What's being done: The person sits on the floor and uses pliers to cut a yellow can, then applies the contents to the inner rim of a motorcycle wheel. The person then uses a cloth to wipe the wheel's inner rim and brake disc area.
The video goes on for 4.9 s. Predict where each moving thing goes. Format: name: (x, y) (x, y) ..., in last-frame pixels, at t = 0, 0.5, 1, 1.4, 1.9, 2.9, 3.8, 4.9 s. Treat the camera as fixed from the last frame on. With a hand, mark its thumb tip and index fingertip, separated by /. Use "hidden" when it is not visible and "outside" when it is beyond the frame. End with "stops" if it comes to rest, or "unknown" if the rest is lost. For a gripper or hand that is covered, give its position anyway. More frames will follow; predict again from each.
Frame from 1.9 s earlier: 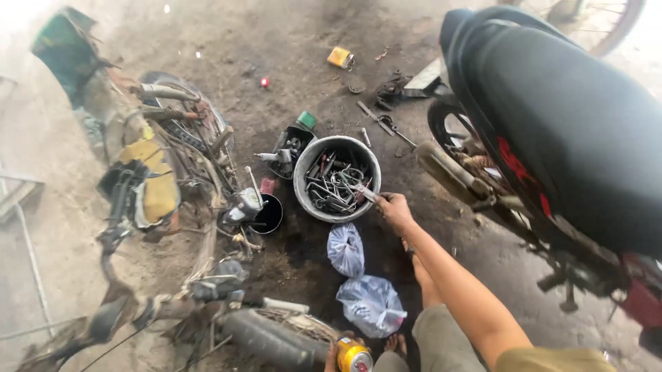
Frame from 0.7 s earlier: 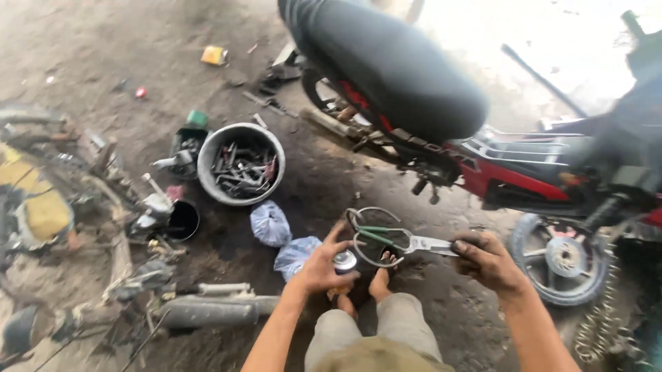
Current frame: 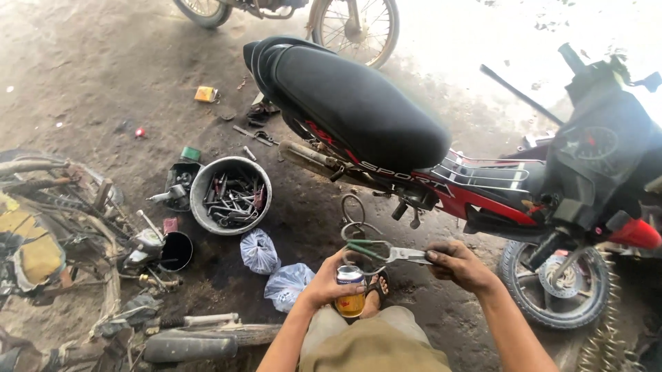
large metal scissors: (387, 251) (314, 207) (353, 196) (475, 308) outside outside outside outside
yellow drink can: (350, 291) (324, 258) (262, 191) (433, 284) outside outside outside outside
left hand: (367, 294)/(366, 264) (334, 251)/(331, 227) (256, 189)/(264, 172) (450, 279)/(455, 284) outside outside outside outside
right hand: (429, 254)/(419, 255) (349, 200)/(365, 205) (374, 211)/(370, 218) (490, 320)/(487, 317) outside outside outside outside

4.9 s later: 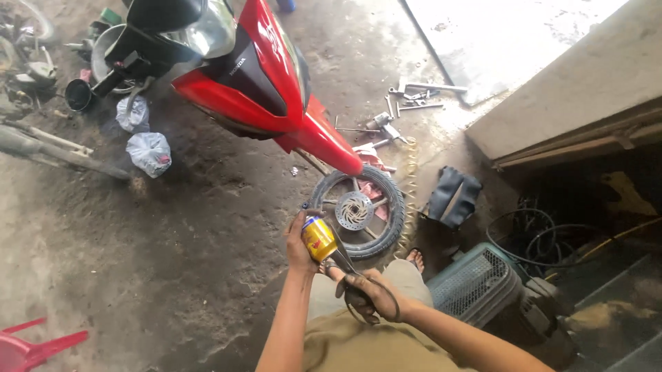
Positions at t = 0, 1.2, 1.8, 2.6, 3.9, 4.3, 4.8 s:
large metal scissors: (352, 273) (295, 203) (353, 136) (352, 194) (337, 200) (348, 205) (351, 210)
yellow drink can: (319, 239) (279, 191) (341, 165) (346, 204) (321, 205) (325, 215) (328, 224)
left hand: (303, 213)/(317, 216) (260, 171)/(272, 174) (323, 166)/(330, 166) (333, 208)/(337, 205) (310, 197)/(309, 203) (313, 207)/(315, 215) (319, 218)/(321, 220)
right hand: (347, 274)/(341, 297) (292, 202)/(292, 229) (346, 134)/(368, 149) (348, 193)/(355, 203) (333, 195)/(343, 213) (343, 195)/(353, 215) (349, 203)/(357, 219)

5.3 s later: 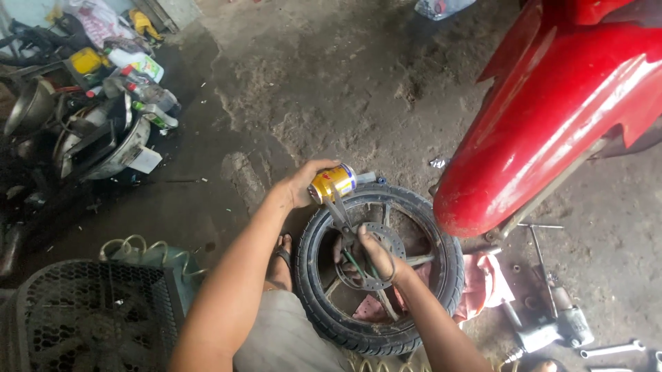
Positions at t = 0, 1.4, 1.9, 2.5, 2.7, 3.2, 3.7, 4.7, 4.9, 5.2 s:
yellow drink can: (332, 184) (326, 186) (330, 190) (329, 193) (326, 193) stops
left hand: (340, 164)/(345, 175) (336, 166)/(338, 175) (347, 171)/(341, 173) (350, 173)/(347, 174) (343, 167)/(343, 177) (348, 178)/(347, 184) (347, 180)/(345, 190) (343, 179)/(343, 191) (348, 189)/(343, 188) (344, 174)/(343, 189)
right hand: (362, 223)/(335, 258) (344, 225)/(344, 250) (345, 225)/(352, 254) (345, 226)/(351, 256) (345, 230)/(350, 256) (341, 230)/(352, 256) (340, 231)/(354, 254) (342, 237)/(352, 259) (339, 229)/(349, 256) (344, 233)/(349, 256)

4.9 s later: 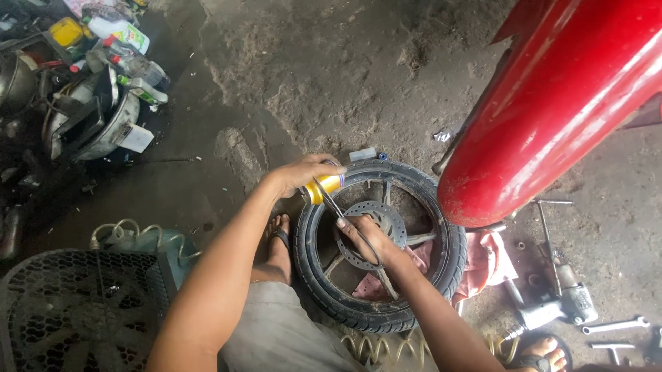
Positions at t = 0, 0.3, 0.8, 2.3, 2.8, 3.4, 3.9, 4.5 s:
large metal scissors: (340, 216) (344, 216) (343, 212) (344, 215) (344, 217) (342, 220) (342, 217) (372, 198)
left hand: (347, 170)/(341, 168) (341, 154)/(341, 170) (344, 166)/(338, 170) (339, 158)/(336, 168) (341, 156)/(338, 170) (341, 160)/(335, 167) (348, 169)/(344, 172) (343, 146)/(346, 160)
right hand: (337, 214)/(348, 242) (343, 217)/(348, 242) (343, 211)/(349, 244) (343, 220)/(356, 243) (343, 220)/(350, 245) (337, 220)/(342, 246) (339, 220)/(342, 245) (353, 203)/(357, 220)

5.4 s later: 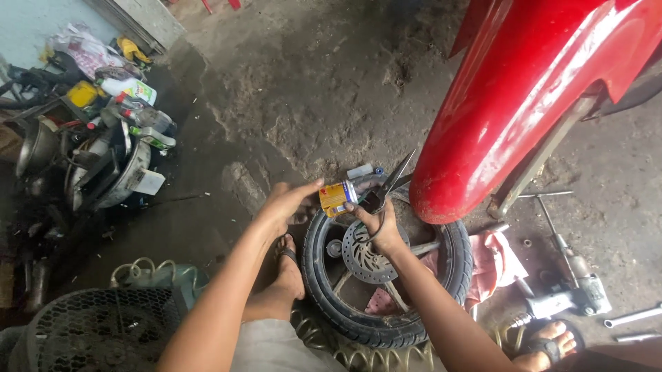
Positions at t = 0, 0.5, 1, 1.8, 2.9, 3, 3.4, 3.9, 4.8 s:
large metal scissors: (383, 191) (338, 216) (340, 218) (344, 215) (347, 213) stops
yellow drink can: (337, 198) (310, 168) (330, 178) stops
left hand: (324, 180)/(314, 194) (305, 167)/(298, 167) (328, 177)/(319, 178) (331, 178)/(322, 177) (336, 186)/(329, 182) (334, 186)/(328, 183) (334, 188)/(328, 185) (329, 178)/(321, 176) (332, 185)/(326, 184)
right hand: (340, 203)/(354, 186) (326, 233)/(334, 247) (330, 222)/(338, 239) (337, 217)/(347, 236) stops

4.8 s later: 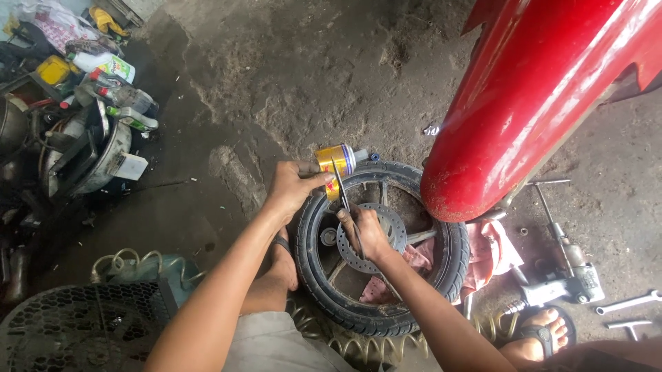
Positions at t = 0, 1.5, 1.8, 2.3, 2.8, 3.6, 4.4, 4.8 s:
large metal scissors: (344, 200) (344, 202) (343, 202) (341, 206) (341, 206) (369, 198) (369, 199) (348, 204)
yellow drink can: (335, 163) (333, 173) (331, 176) (331, 179) (334, 188) (333, 252) stops
yellow can strip: hidden hidden hidden hidden hidden (328, 215) (329, 166) (332, 163)
left hand: (334, 175)/(326, 173) (325, 173)/(319, 171) (327, 180)/(321, 180) (320, 175)/(315, 177) (325, 190)/(320, 190) (339, 211)/(335, 195) (336, 170)/(330, 160) (341, 171)/(333, 160)
right hand: (338, 213)/(345, 231) (355, 201)/(326, 233) (348, 203)/(329, 241) (344, 202)/(340, 243) (341, 208)/(329, 243) (338, 210)/(345, 200) (342, 207)/(347, 217) (334, 205)/(333, 222)

